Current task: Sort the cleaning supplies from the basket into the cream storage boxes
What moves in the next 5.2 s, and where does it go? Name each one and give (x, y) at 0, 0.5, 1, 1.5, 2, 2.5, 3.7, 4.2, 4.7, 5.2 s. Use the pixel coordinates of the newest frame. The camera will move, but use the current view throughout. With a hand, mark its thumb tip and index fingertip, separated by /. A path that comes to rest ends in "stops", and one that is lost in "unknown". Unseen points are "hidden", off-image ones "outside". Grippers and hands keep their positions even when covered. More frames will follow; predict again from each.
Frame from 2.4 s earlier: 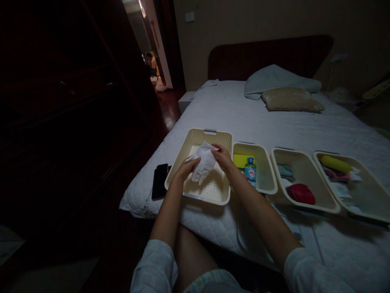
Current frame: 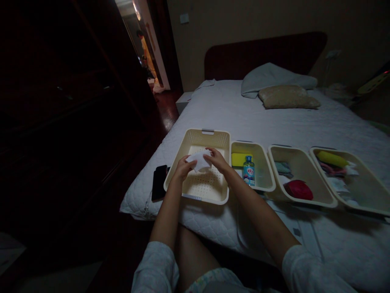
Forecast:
white cloth glove: (199, 160) (198, 165) (215, 153) (257, 164) (250, 169) (246, 172) (240, 169) stops
translucent latex glove: hidden hidden (207, 163) (207, 163) (207, 163) (207, 163) (199, 161) (198, 163) (195, 159) (198, 160)
left hand: (198, 162)/(195, 157) (197, 163)/(193, 159) (212, 152)/(207, 148) (250, 159)/(247, 156) (244, 163)/(245, 164) (243, 167)/(241, 167) (189, 160)/(190, 160) (190, 161)/(191, 162) (192, 159)/(192, 151) (192, 155)/(191, 153)
right hand: (205, 156)/(205, 151) (204, 158)/(202, 157) (223, 147)/(221, 146) (266, 159)/(264, 155) (255, 165)/(251, 160) (250, 164)/(250, 160) (202, 160)/(201, 156) (202, 164)/(201, 163) (199, 152)/(198, 153) (202, 151)/(202, 152)

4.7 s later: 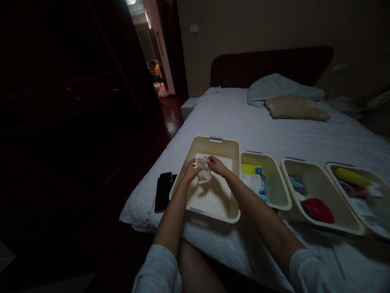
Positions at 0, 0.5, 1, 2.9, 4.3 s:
left hand: (200, 168)/(200, 160) (202, 165)/(200, 162) (203, 163)/(200, 161) (194, 157)/(196, 154) (203, 159)/(202, 155)
right hand: (207, 162)/(206, 162) (213, 161)/(212, 162) (213, 166)/(212, 157) (208, 167)/(203, 168) (212, 171)/(214, 160)

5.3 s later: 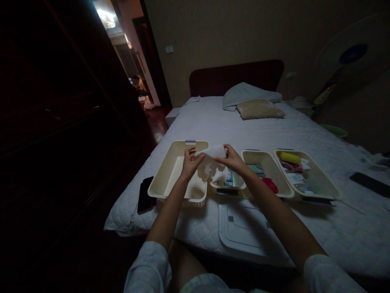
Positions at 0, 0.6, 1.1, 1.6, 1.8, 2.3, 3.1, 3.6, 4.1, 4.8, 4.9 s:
translucent latex glove: (210, 160) (230, 165) (249, 172) (260, 173) (269, 171) (278, 173) (270, 172) (274, 175) (271, 174) (280, 178) (283, 177)
left hand: (204, 156)/(203, 155) (226, 153)/(223, 154) (247, 171)/(245, 167) (250, 170)/(251, 165) (255, 173)/(259, 162) (262, 169)/(265, 167) (267, 172)/(261, 157) (268, 175)/(265, 169) (266, 174)/(265, 166) (275, 172)/(273, 168) (284, 174)/(278, 170)
right hand: (214, 158)/(219, 147) (240, 157)/(239, 157) (259, 160)/(256, 155) (271, 168)/(270, 164) (281, 172)/(282, 169) (302, 161)/(285, 162) (275, 171)/(277, 170) (278, 171)/(277, 169) (277, 175)/(270, 170) (282, 178)/(281, 169) (290, 176)/(290, 166)

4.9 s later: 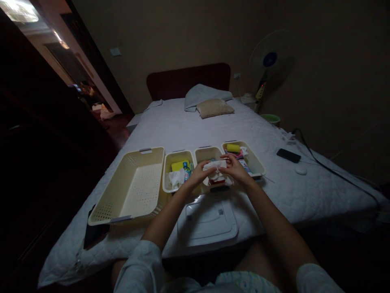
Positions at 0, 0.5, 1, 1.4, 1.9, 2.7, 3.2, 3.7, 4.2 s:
translucent latex glove: (216, 169) (242, 161) (246, 161) (247, 162) (246, 163) (248, 166) stops
left hand: (215, 167)/(213, 163) (240, 161)/(240, 160) (244, 161)/(243, 156) (246, 164)/(243, 166) (245, 165)/(244, 164) (205, 195)/(206, 194) (200, 248)/(201, 226) (199, 248)/(201, 229) (194, 240)/(194, 229)
right hand: (219, 167)/(221, 158) (246, 160)/(247, 155) (250, 162)/(250, 157) (251, 163)/(248, 160) (251, 162)/(247, 156) (216, 177)/(213, 175) (209, 213)/(204, 204) (210, 217)/(207, 209) (222, 203)/(219, 199)

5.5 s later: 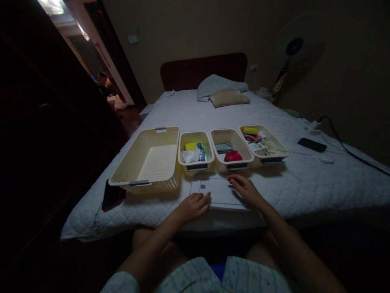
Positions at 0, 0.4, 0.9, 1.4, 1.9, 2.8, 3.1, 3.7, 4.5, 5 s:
white box lid with grey handle: (221, 193) (219, 193) (219, 191) (218, 185) (216, 160) (204, 145) (198, 147) (194, 148) (195, 151) (197, 154)
left hand: (208, 209)/(207, 205) (209, 208)/(207, 208) (207, 204)/(203, 196) (194, 195)/(199, 190) (186, 176)/(184, 174) (185, 167)/(185, 162) (183, 164)/(181, 157) (183, 160)/(180, 164) stops
right hand: (231, 180)/(227, 179) (225, 195)/(226, 196) (222, 205)/(221, 207) (222, 197)/(222, 197) (237, 167)/(258, 150) (215, 138)/(214, 136) (208, 138)/(207, 136) (205, 139)/(208, 135) (207, 144)/(204, 141) (190, 136)/(192, 130)

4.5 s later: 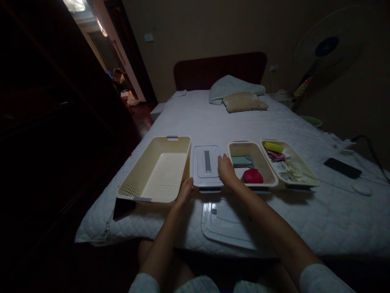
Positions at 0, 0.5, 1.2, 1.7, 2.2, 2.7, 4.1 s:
left hand: (194, 177)/(196, 181) (193, 178)/(194, 181) (196, 185)/(201, 177) (201, 189)/(206, 183) (200, 191)/(206, 185) (199, 191)/(206, 186) (208, 154)/(204, 151)
right hand: (223, 162)/(219, 156) (204, 150)/(206, 143) (202, 150)/(205, 145) (206, 163)/(204, 160) (216, 190)/(211, 180) (216, 194)/(213, 182) (213, 152)/(213, 145)

